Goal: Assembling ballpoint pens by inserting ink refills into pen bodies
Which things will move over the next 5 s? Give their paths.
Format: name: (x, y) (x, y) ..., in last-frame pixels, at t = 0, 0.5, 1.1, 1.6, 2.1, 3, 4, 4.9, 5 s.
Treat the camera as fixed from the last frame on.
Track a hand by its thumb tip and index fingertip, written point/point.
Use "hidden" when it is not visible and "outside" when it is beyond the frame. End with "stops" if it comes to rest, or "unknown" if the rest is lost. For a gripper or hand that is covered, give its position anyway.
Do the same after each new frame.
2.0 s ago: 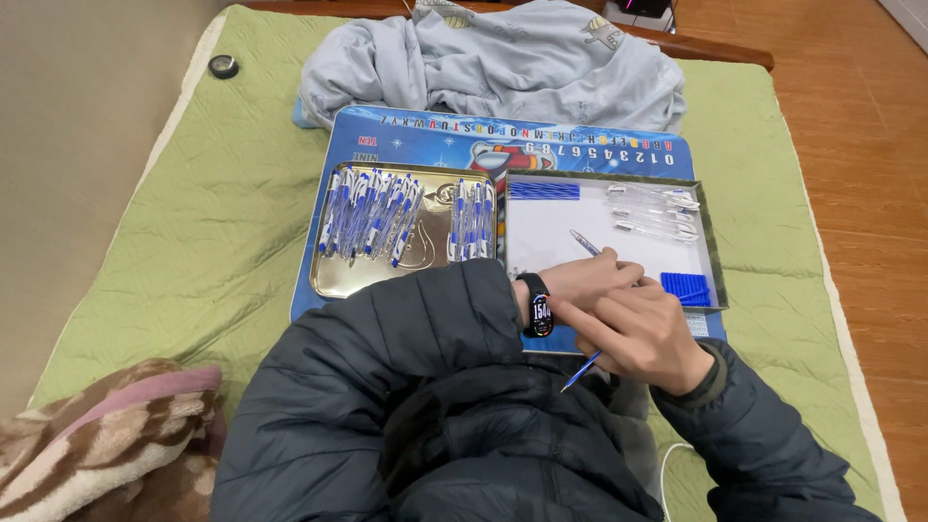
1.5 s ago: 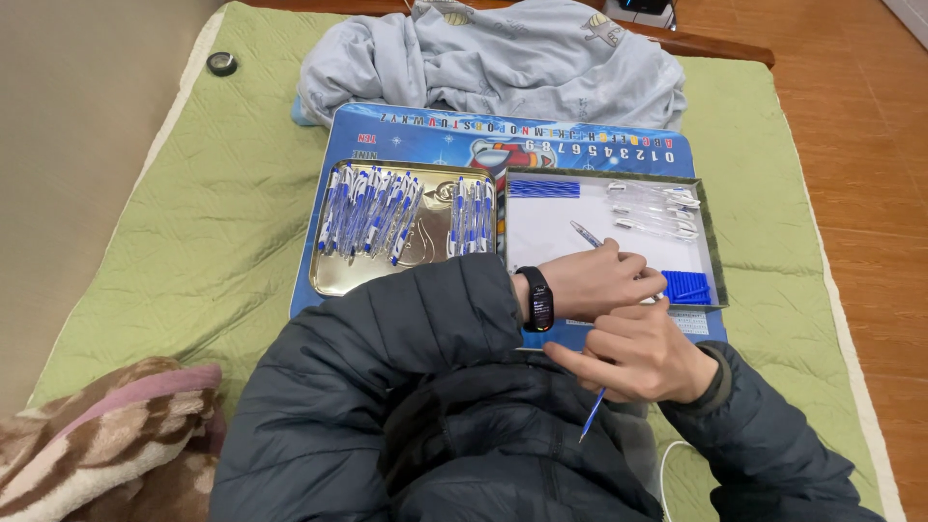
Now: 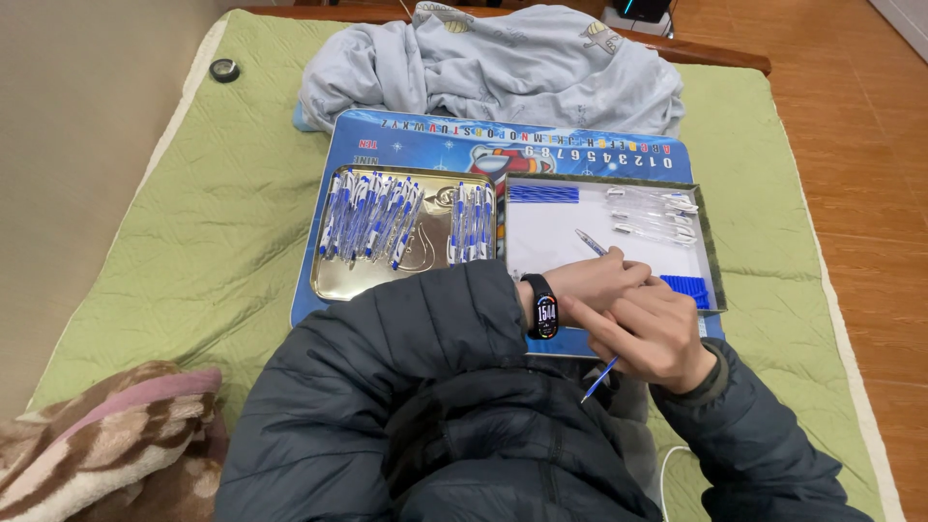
blue ink refill: (600, 377) (671, 344) (640, 305) (627, 271) (768, 188) (683, 227) (578, 254) hidden hidden
clear pen barrel with white clip: (597, 246) (595, 243) (545, 253) (573, 235) (702, 158) hidden hidden hidden hidden
blue ink refill: hidden hidden (551, 258) (566, 254) (572, 260) (576, 262) (520, 241) (527, 198) (526, 198)
left hand: (620, 304)/(622, 294) (639, 293)/(653, 302) (521, 225)/(509, 206) (557, 283)/(565, 274) (557, 292)/(564, 285) (558, 293)/(566, 288) (525, 271)/(539, 269) (527, 278)/(553, 291) (529, 279)/(553, 291)
right hand: (600, 324)/(566, 304) (658, 291)/(634, 263) (584, 293)/(580, 270) (567, 257)/(567, 245) (688, 184)/(692, 171) (635, 230)/(618, 216) (538, 253)/(523, 242) (547, 206)/(552, 199) (544, 205)/(549, 198)

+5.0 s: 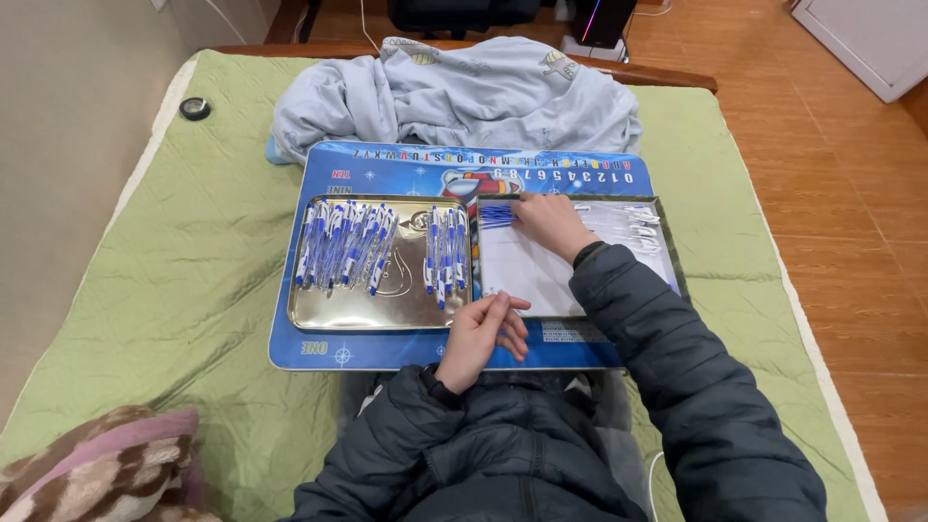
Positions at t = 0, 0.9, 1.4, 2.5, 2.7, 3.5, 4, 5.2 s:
blue ink refill: hidden (628, 197) (572, 240) (519, 289) (555, 278) (550, 337) (554, 306) (632, 313)
clear pen barrel with white clip: (431, 251) (432, 245) (425, 243) (490, 306) (495, 307) (504, 298) (510, 306) (522, 314)
blue pen plunger: hidden hidden hidden (467, 266) (483, 266) (467, 271) (486, 283) (546, 298)
left hand: (507, 295)/(531, 305) (430, 281)/(424, 267) (414, 274)/(406, 243) (484, 282)/(483, 262) (496, 288)/(498, 271) (491, 288)/(489, 274) (510, 300)/(503, 286) (537, 322)/(522, 308)
right hand: (517, 223)/(522, 217) (620, 212)/(606, 230) (570, 254)/(554, 254) (514, 298)/(496, 298) (539, 287)/(520, 281) (515, 309)/(504, 295) (527, 304)/(513, 295) (550, 293)/(545, 286)

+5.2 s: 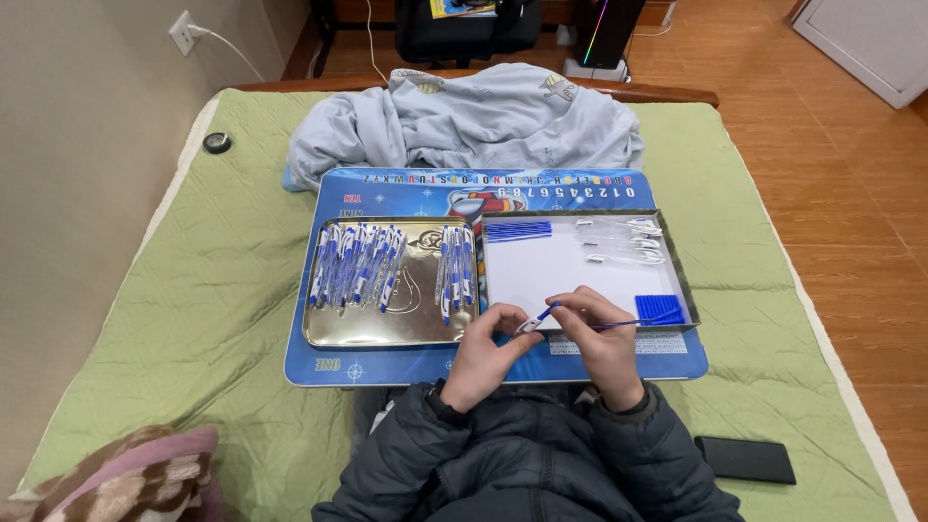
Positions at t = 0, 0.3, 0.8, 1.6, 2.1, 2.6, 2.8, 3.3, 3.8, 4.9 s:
blue ink refill: (634, 322) (677, 316) (654, 274) (618, 312) (628, 298) (638, 282) (566, 303) (720, 251) hidden hidden
clear pen barrel with white clip: (528, 326) (532, 332) (525, 319) (534, 336) (533, 305) (556, 303) (525, 297) (677, 207) (621, 245) hidden
blue pen plunger: (550, 310) (589, 302) (649, 296) hidden hidden hidden hidden hidden hidden hidden
left hand: (543, 334)/(529, 321) (545, 340)/(539, 330) (531, 328)/(534, 317) (525, 318)/(533, 304) (509, 311)/(509, 299) (533, 329)/(536, 346) (534, 330)/(534, 353) (538, 338)/(549, 336) (536, 337)/(549, 336) (542, 342)/(551, 345)
right hand: (553, 305)/(548, 298) (604, 296)/(597, 289) (645, 292)/(647, 288) (591, 319)/(587, 316) (576, 313)/(569, 300) (575, 292)/(570, 279) (519, 310)/(511, 304) (654, 217)/(643, 203) (634, 253)/(635, 244) (554, 283)/(546, 271)

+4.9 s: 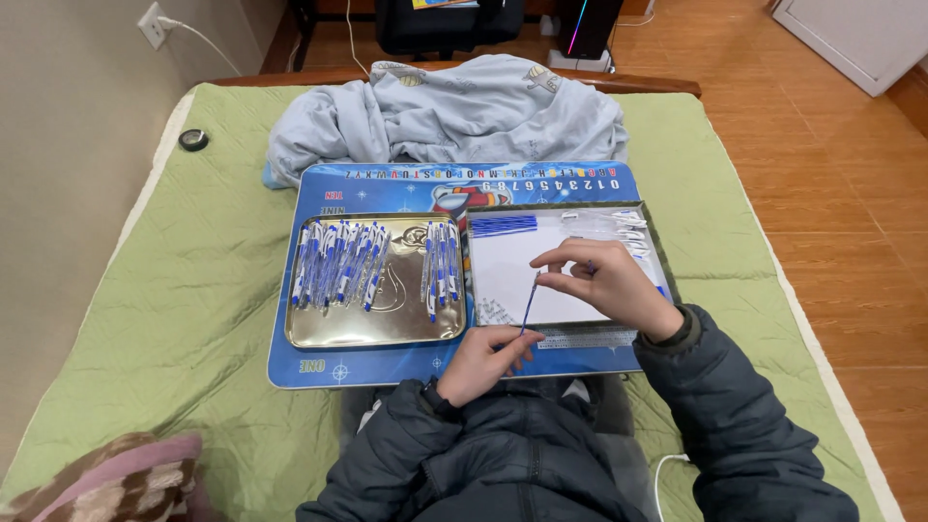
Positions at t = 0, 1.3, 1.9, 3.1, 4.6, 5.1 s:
blue ink refill: hidden (521, 284) (533, 289) hidden (571, 286) (564, 286)
blue ink refill: (529, 303) (480, 282) (448, 274) (497, 251) hidden hidden
clear pen barrel with white clip: (428, 262) (428, 262) (428, 262) (428, 262) (422, 259) (475, 273)
left hand: (531, 338)/(540, 341) (511, 316)/(519, 345) (483, 302)/(502, 306) (498, 315)/(521, 320) (419, 295)/(414, 281) (457, 295)/(448, 260)
right hand: (542, 279)/(533, 268) (499, 306)/(488, 297) (538, 315)/(542, 314) (515, 251)/(515, 246) (544, 294)/(535, 296) (536, 287)/(519, 283)

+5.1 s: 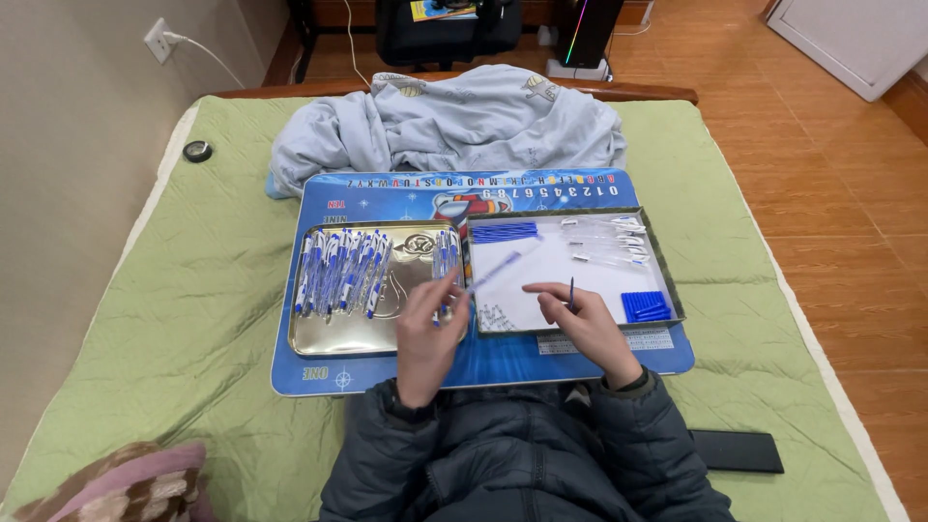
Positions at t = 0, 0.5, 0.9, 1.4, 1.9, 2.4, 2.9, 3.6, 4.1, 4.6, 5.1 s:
blue ink refill: (571, 293) (561, 300) (567, 289) (546, 334) (539, 343) (534, 342) (560, 320) (557, 307) (571, 312) (626, 299) (579, 313)
clear pen barrel with white clip: (483, 280) (509, 311) (493, 306) (499, 312) (504, 314) (497, 310) (505, 316) (506, 321) (508, 330) stops
blue pen plunger: (515, 255) (530, 292) (512, 283) (463, 281) (473, 287) (463, 283) (493, 309) (512, 303) (526, 314) (568, 307) (537, 320)
left hand: (465, 302)/(456, 267) (510, 319)/(522, 314) (495, 306)/(507, 309) (490, 303)/(486, 293) (495, 307)/(493, 298) (489, 305)/(485, 298) (512, 321)/(504, 309) (518, 330)/(496, 321) (522, 333)/(504, 327) (525, 338)/(531, 324) (521, 335)/(525, 325)
right hand: (543, 293)/(526, 289) (521, 316)/(520, 304) (555, 287)/(531, 293) (514, 321)/(505, 309) (512, 323)/(503, 311) (508, 325)/(495, 310) (531, 313)/(512, 311) (526, 322)/(519, 305) (528, 316)/(525, 308) (579, 300)/(574, 293) (537, 320)/(535, 311)

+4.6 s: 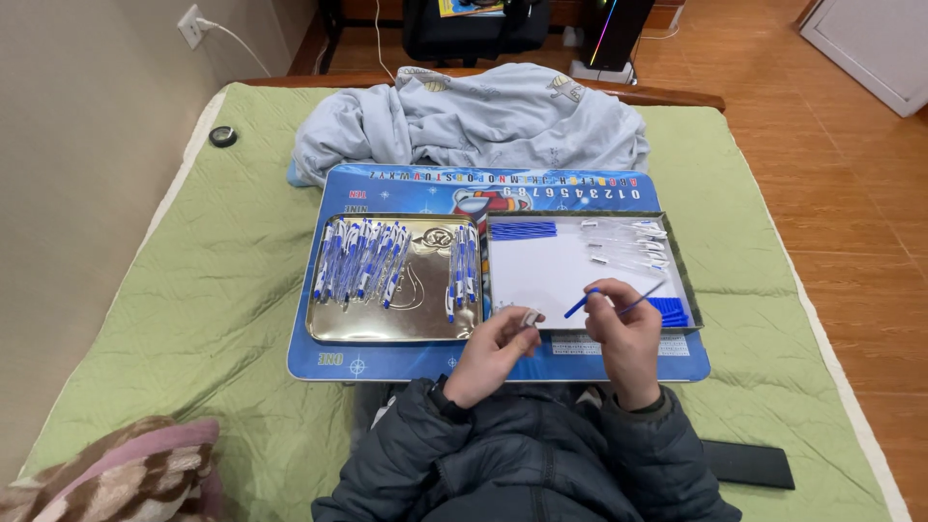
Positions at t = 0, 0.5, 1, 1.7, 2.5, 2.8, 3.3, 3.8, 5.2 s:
blue ink refill: (639, 299) (591, 310) (598, 303) (643, 287) (627, 293) (620, 295) (574, 281) hidden hidden
clear pen barrel with white clip: (529, 319) (526, 325) (516, 317) (511, 307) (485, 333) (544, 310) (540, 272) (598, 206) hidden
blue pen plunger: (580, 303) (549, 315) (552, 308) (660, 299) hidden hidden hidden hidden hidden
blue ink refill: hidden hidden hidden hidden hidden (547, 310) (531, 297) (526, 308) (543, 307)
left hand: (536, 332)/(543, 318) (532, 328)/(536, 318) (525, 319)/(529, 306) (518, 312)/(526, 295) (466, 302)/(484, 330) (495, 315)/(517, 310) (519, 325)/(529, 318) (519, 333)/(528, 327) (533, 347)/(540, 338)
right hand: (592, 297)/(588, 290) (549, 315)/(547, 305) (554, 305)/(555, 296) (656, 305)/(657, 305) (520, 368)/(506, 352) (573, 310)/(566, 298) (532, 293)/(527, 282) (600, 229)/(600, 211) (590, 272)/(571, 263)

